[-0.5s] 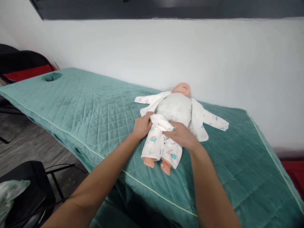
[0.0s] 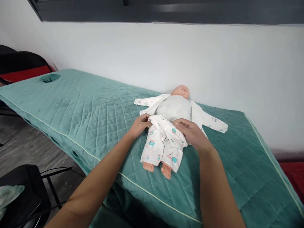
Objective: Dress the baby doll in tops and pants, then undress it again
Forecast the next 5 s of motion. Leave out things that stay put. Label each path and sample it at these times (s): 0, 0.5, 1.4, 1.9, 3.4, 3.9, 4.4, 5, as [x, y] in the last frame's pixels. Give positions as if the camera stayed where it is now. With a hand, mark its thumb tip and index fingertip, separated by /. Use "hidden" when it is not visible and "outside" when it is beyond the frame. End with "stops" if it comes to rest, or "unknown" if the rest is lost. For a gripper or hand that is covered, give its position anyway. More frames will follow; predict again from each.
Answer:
white printed baby pants: [163, 141] [165, 140] [166, 137] stops
left hand: [153, 124]/[153, 121] [154, 118]/[153, 119] [163, 111]/[162, 109] [158, 109]/[159, 109] [157, 112]/[158, 110] [160, 116]/[163, 113] [160, 114]/[165, 111] [161, 104]/[162, 107]
right hand: [174, 123]/[173, 127] [181, 118]/[184, 118] [185, 117]/[185, 122] [191, 117]/[193, 116] [188, 124]/[188, 122] [185, 122]/[184, 118] [187, 119]/[186, 118] [188, 122]/[189, 120]

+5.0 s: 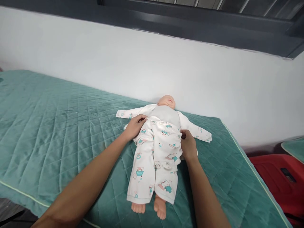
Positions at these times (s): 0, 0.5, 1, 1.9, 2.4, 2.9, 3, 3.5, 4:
white printed baby pants: [157, 155] [155, 154] [157, 150] stops
left hand: [148, 119]/[148, 121] [151, 118]/[153, 119] [155, 112]/[153, 117] [148, 119]/[148, 121] [149, 123]/[150, 122] [150, 123]/[149, 124] [150, 123]/[149, 124] [150, 124]/[150, 124] [146, 121]/[146, 124]
right hand: [177, 135]/[178, 133] [171, 130]/[174, 126] [170, 119]/[174, 124] [176, 126]/[177, 124] [177, 129]/[179, 133] [177, 132]/[177, 133] stops

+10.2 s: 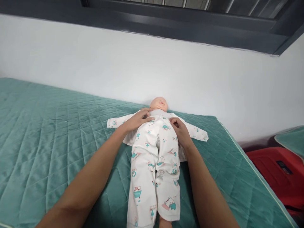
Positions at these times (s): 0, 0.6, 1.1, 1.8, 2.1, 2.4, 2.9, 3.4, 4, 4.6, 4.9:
white printed baby pants: [156, 161] [158, 153] [159, 152] [153, 156] [154, 152] [154, 162] [157, 157] [158, 155] [159, 170] [157, 164] [157, 165]
left hand: [154, 118]/[149, 120] [153, 109]/[148, 112] [149, 114]/[155, 113] [131, 198]/[137, 183] [132, 197]/[138, 193] [127, 221]/[134, 220] [154, 219]/[165, 209] [156, 202]/[163, 206] outside outside/[146, 210] outside/[146, 222]
right hand: [168, 122]/[171, 125] [168, 112]/[171, 118] [172, 116]/[169, 115] [156, 200]/[154, 186] [154, 206]/[147, 196] [153, 219]/[144, 219] [177, 220]/[174, 204] [176, 207]/[170, 208] outside outside/[175, 224] outside

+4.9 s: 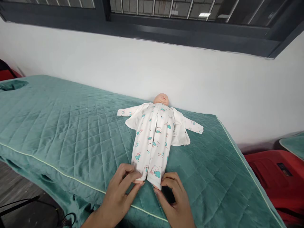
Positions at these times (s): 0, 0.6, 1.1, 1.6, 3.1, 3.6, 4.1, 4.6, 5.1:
white printed baby top: [180, 126] [180, 126] [180, 126] [181, 124] [180, 125] [180, 125] [180, 126] [173, 117] [165, 124]
left hand: [139, 179]/[142, 174] [135, 139]/[141, 134] [141, 136]/[146, 136] [149, 139]/[151, 136] [138, 139]/[139, 145] [129, 124]/[130, 121] [131, 124]/[129, 127] [141, 116]/[145, 115] [159, 105]/[162, 106]
right hand: [158, 187]/[159, 187] [172, 146]/[166, 140] [171, 144]/[164, 141] [162, 141]/[160, 131] [177, 150]/[172, 155] [184, 145]/[177, 143] [183, 139]/[186, 139] [178, 124]/[179, 126] [174, 108]/[172, 109]

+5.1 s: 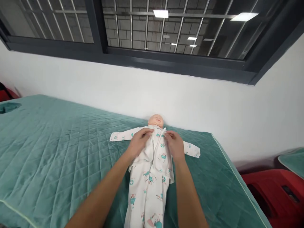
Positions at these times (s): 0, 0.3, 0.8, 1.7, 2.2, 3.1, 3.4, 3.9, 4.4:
left hand: [151, 133]/[154, 132] [153, 124]/[154, 125] [155, 125]/[154, 127] [155, 125]/[154, 127] [155, 127]/[156, 128] [154, 131]/[157, 127] [153, 131]/[159, 129] [152, 129]/[158, 130] [153, 128]/[157, 130]
right hand: [166, 133]/[165, 133] [161, 130]/[159, 129] [161, 131]/[159, 127] [158, 132]/[156, 126] [157, 132]/[156, 126] [155, 134]/[156, 129] [154, 133]/[157, 129] [157, 132]/[156, 132] [156, 132]/[156, 131]

